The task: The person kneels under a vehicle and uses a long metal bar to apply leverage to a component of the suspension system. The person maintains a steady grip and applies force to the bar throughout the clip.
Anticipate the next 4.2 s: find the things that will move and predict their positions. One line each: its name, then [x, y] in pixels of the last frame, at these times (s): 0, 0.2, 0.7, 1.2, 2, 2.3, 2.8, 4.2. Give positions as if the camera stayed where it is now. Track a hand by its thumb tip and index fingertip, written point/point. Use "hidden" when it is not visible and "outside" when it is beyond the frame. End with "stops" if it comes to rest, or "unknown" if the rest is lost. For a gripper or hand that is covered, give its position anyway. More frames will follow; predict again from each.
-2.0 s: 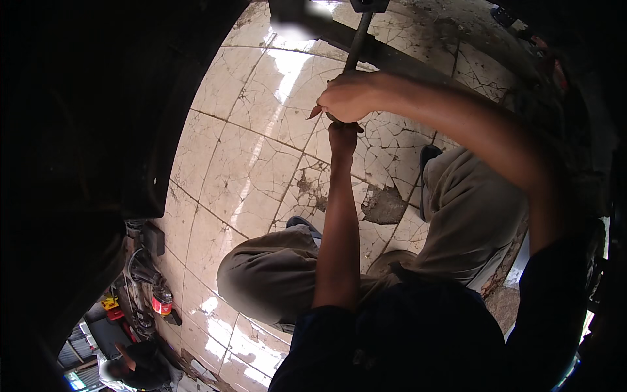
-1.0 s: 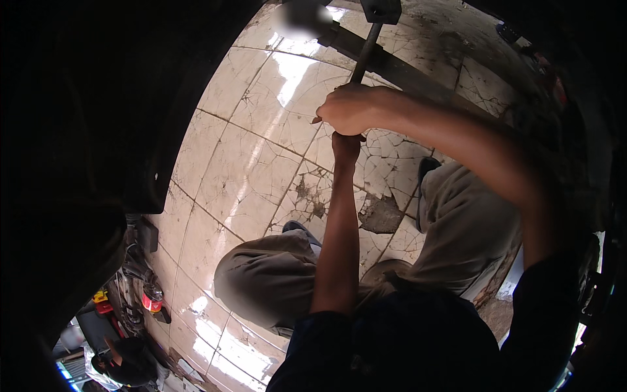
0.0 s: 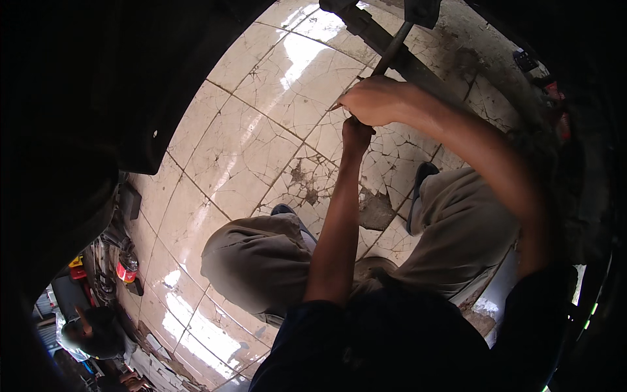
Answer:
long metal rod with ball joint: [380, 69] [380, 73] [377, 75] [377, 75] [374, 76] [373, 79] [361, 83] [367, 84]
left hand: [369, 118]/[371, 123] [370, 119]/[371, 124] [372, 118]/[368, 114] [368, 122]/[366, 118] [367, 123]/[368, 121] [367, 119]/[359, 109] [359, 122]/[355, 114] [361, 121]/[351, 107]
right hand: [363, 109]/[354, 106] [361, 110]/[355, 106] [357, 115]/[355, 113] [353, 114]/[337, 117] [345, 112]/[341, 109] [351, 120]/[351, 118] [348, 122]/[349, 119] [353, 123]/[352, 114]

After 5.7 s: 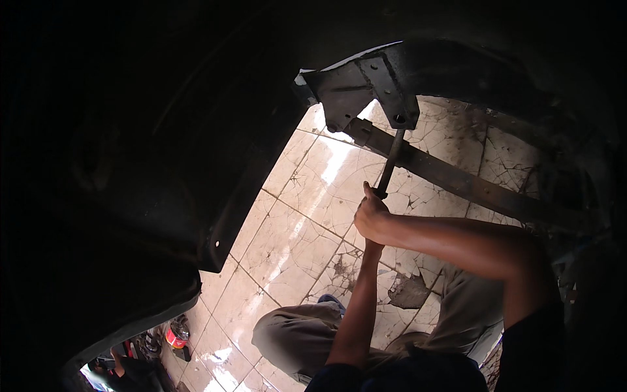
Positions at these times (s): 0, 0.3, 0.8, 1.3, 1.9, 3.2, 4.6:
long metal rod with ball joint: [383, 184] [382, 184] [383, 184] [383, 184] [382, 185] [380, 181] [389, 170]
small reddish-brown sandpaper piece: hidden hidden hidden hidden hidden [344, 215] [357, 207]
left hand: [383, 217]/[375, 207] [384, 215]/[376, 206] [384, 216]/[377, 207] [387, 216]/[380, 206] [384, 215]/[377, 205] [386, 213]/[379, 201] [388, 215]/[392, 218]
right hand: [373, 231]/[368, 223] [368, 227]/[370, 222] [366, 225]/[367, 220] [369, 223]/[370, 219] [368, 227]/[366, 222] [360, 214]/[360, 212] [375, 213]/[372, 205]

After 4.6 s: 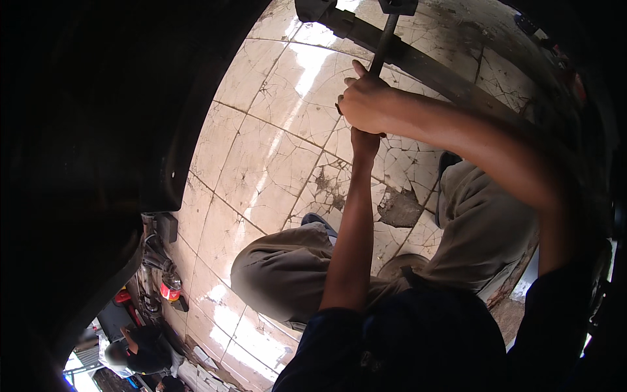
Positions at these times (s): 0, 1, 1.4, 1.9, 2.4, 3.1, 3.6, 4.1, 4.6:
long metal rod with ball joint: [376, 67] [381, 56] [380, 55] [372, 77] [379, 49] [383, 51] [402, 51] [413, 62] [425, 55]
small reddish-brown sandpaper piece: [339, 109] [346, 106] [345, 107] [328, 53] [341, 85] [346, 83] [363, 86] [381, 89] hidden
left hand: [376, 119]/[381, 123] [379, 115]/[383, 121] [378, 117]/[384, 121] [375, 118]/[384, 124] [379, 112]/[385, 118] [389, 106]/[395, 113] [408, 116]/[410, 122] [416, 118]/[419, 125] [423, 115]/[427, 126]
right hand: [363, 115]/[358, 106] [358, 107]/[359, 100] [368, 104]/[357, 95] [357, 66]/[335, 52] [365, 91]/[348, 76] [362, 99]/[351, 76] [380, 90]/[377, 67] [397, 105]/[387, 85] [427, 91]/[415, 72]

